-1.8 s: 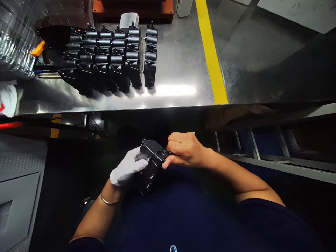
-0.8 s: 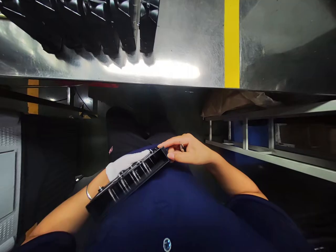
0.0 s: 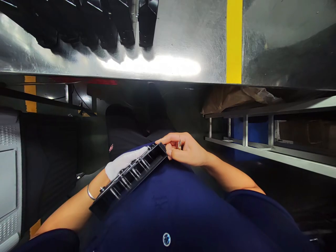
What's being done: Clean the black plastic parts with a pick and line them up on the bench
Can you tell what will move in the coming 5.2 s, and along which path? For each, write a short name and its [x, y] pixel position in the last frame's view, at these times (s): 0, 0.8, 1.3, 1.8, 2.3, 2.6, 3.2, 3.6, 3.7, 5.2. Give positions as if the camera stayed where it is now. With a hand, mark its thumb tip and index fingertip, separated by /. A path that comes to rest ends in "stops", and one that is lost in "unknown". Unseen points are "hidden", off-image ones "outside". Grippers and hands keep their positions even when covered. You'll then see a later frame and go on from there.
black plastic molded part: [129, 178] [144, 139] [146, 112] [132, 126] [137, 127] [135, 126] [135, 132] [135, 131] [136, 131] [146, 150]
slim metal trimming knife: [180, 145] [176, 129] [184, 121] [166, 125] [169, 124] [168, 122] [162, 128] [167, 150] [168, 151] [189, 126]
left hand: [156, 147]/[156, 158] [142, 145]/[143, 130] [127, 122]/[114, 109] [134, 122]/[136, 116] [137, 125]/[141, 120] [134, 126]/[138, 119] [138, 136]/[140, 130] [141, 141]/[143, 125] [140, 140]/[143, 126] [148, 136]/[152, 140]
right hand: [168, 155]/[156, 149] [163, 133]/[157, 126] [164, 118]/[164, 119] [165, 118]/[157, 116] [162, 120]/[164, 122] [167, 122]/[168, 124] [163, 127]/[161, 133] [158, 169]/[173, 154] [158, 168]/[174, 154] [173, 144]/[166, 117]

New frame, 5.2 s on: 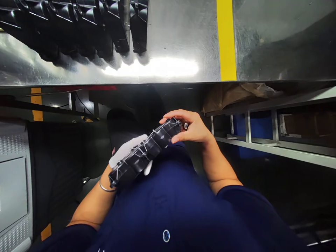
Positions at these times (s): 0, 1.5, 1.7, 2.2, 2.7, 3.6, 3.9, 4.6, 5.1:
black plastic molded part: [146, 151] [130, 129] [133, 132] [134, 130] [142, 135] [136, 129] [133, 128] [135, 128] [137, 129]
slim metal trimming knife: [185, 126] [164, 126] [164, 142] [167, 134] [162, 128] [160, 120] [159, 117] [158, 122] [160, 124]
left hand: [147, 138]/[151, 141] [137, 138]/[131, 137] [142, 145]/[144, 132] [141, 135]/[134, 136] [138, 132]/[139, 126] [129, 127]/[130, 121] [130, 127]/[131, 121] [133, 124]/[139, 123] [132, 127]/[137, 125]
right hand: [171, 144]/[163, 119] [168, 126]/[163, 130] [159, 166]/[166, 147] [155, 149]/[168, 138] [165, 127]/[164, 132] [172, 129]/[171, 140] [159, 120]/[156, 128] [156, 124]/[155, 131] [160, 127]/[156, 133]

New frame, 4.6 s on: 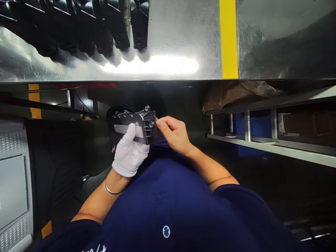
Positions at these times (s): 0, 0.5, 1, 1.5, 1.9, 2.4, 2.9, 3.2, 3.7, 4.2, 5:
black plastic molded part: [135, 126] [137, 127] [133, 127] [132, 127] [128, 126] [120, 126] [111, 127] [106, 127] [116, 125] [127, 128] [141, 133]
slim metal trimming knife: [158, 120] [160, 122] [160, 126] [161, 125] [158, 119] [156, 126] [156, 131] [156, 124] [175, 129] [177, 134] [189, 121]
right hand: [157, 122]/[155, 129] [161, 125]/[156, 131] [161, 128]/[159, 132] [161, 127]/[158, 131] [156, 121]/[154, 125] [158, 128]/[156, 135] [155, 132]/[162, 142] [155, 124]/[155, 129] [158, 127]/[161, 134] [162, 150]/[169, 144] [160, 151]/[175, 141]

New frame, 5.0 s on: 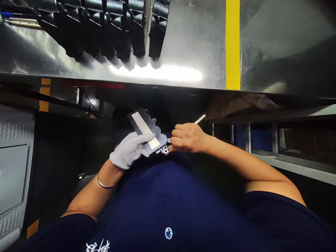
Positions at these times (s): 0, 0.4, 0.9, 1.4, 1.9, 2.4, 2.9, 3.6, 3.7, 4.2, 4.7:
black plastic molded part: [148, 132] [148, 133] [162, 131] [154, 147] [157, 151] [156, 147] [157, 147] [158, 148] [158, 149] [159, 145] [157, 145]
slim metal trimming knife: [193, 125] [193, 125] [184, 136] [176, 135] [172, 130] [166, 136] [165, 136] [167, 138] [167, 139] [172, 144] [168, 140]
left hand: [155, 135]/[157, 136] [156, 134]/[157, 137] [151, 128]/[156, 130] [154, 131]/[154, 137] [158, 135]/[158, 140] [153, 131]/[153, 137] [153, 131]/[154, 136] [155, 131]/[155, 137] [155, 131]/[154, 138] [155, 130]/[154, 137] [153, 128]/[153, 136]
right hand: [164, 150]/[178, 142] [166, 150]/[179, 142] [163, 144]/[163, 122] [164, 134]/[159, 134] [161, 133]/[160, 133] [165, 137]/[167, 144] [165, 136]/[169, 146] [167, 138]/[168, 145] [167, 139]/[170, 146] [173, 141]/[174, 151] [169, 138]/[172, 147]

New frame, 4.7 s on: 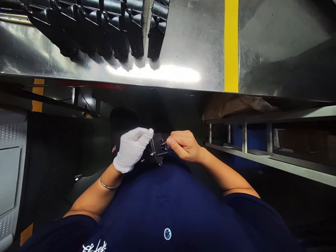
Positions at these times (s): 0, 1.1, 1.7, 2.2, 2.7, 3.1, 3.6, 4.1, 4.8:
black plastic molded part: [156, 148] [156, 147] [153, 143] [153, 144] [147, 141] [147, 141] [148, 142] [148, 142] [150, 138]
slim metal trimming knife: [167, 143] [178, 141] [168, 139] [178, 140] [180, 132] [180, 132] [181, 132] [179, 133] [179, 137]
left hand: [152, 131]/[151, 138] [152, 130]/[151, 137] [149, 126]/[149, 136] [150, 124]/[148, 135] [149, 119]/[148, 130] [150, 122]/[151, 127] [149, 121]/[149, 130] [147, 118]/[146, 133] [145, 118]/[146, 133]
right hand: [168, 141]/[171, 149] [160, 156]/[177, 151] [160, 152]/[169, 144] [162, 155]/[172, 152] [167, 131]/[167, 134] [165, 130]/[167, 134] [165, 129]/[168, 132] [164, 131]/[165, 135] [164, 138]/[166, 143]

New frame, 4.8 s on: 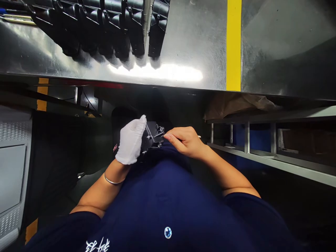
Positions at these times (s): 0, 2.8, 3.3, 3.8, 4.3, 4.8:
black plastic molded part: [150, 137] [173, 9] [173, 9] [173, 9] [173, 9] [172, 21]
slim metal trimming knife: [178, 136] hidden [26, 46] stops
red-handled tool with metal shaft: hidden [122, 134] [36, 144] [112, 131] [211, 114] [292, 101]
left hand: [145, 117]/[146, 132] [108, 139]/[111, 140] [53, 142]/[62, 140] [85, 91]/[80, 64] outside [193, 16]/[190, 5]

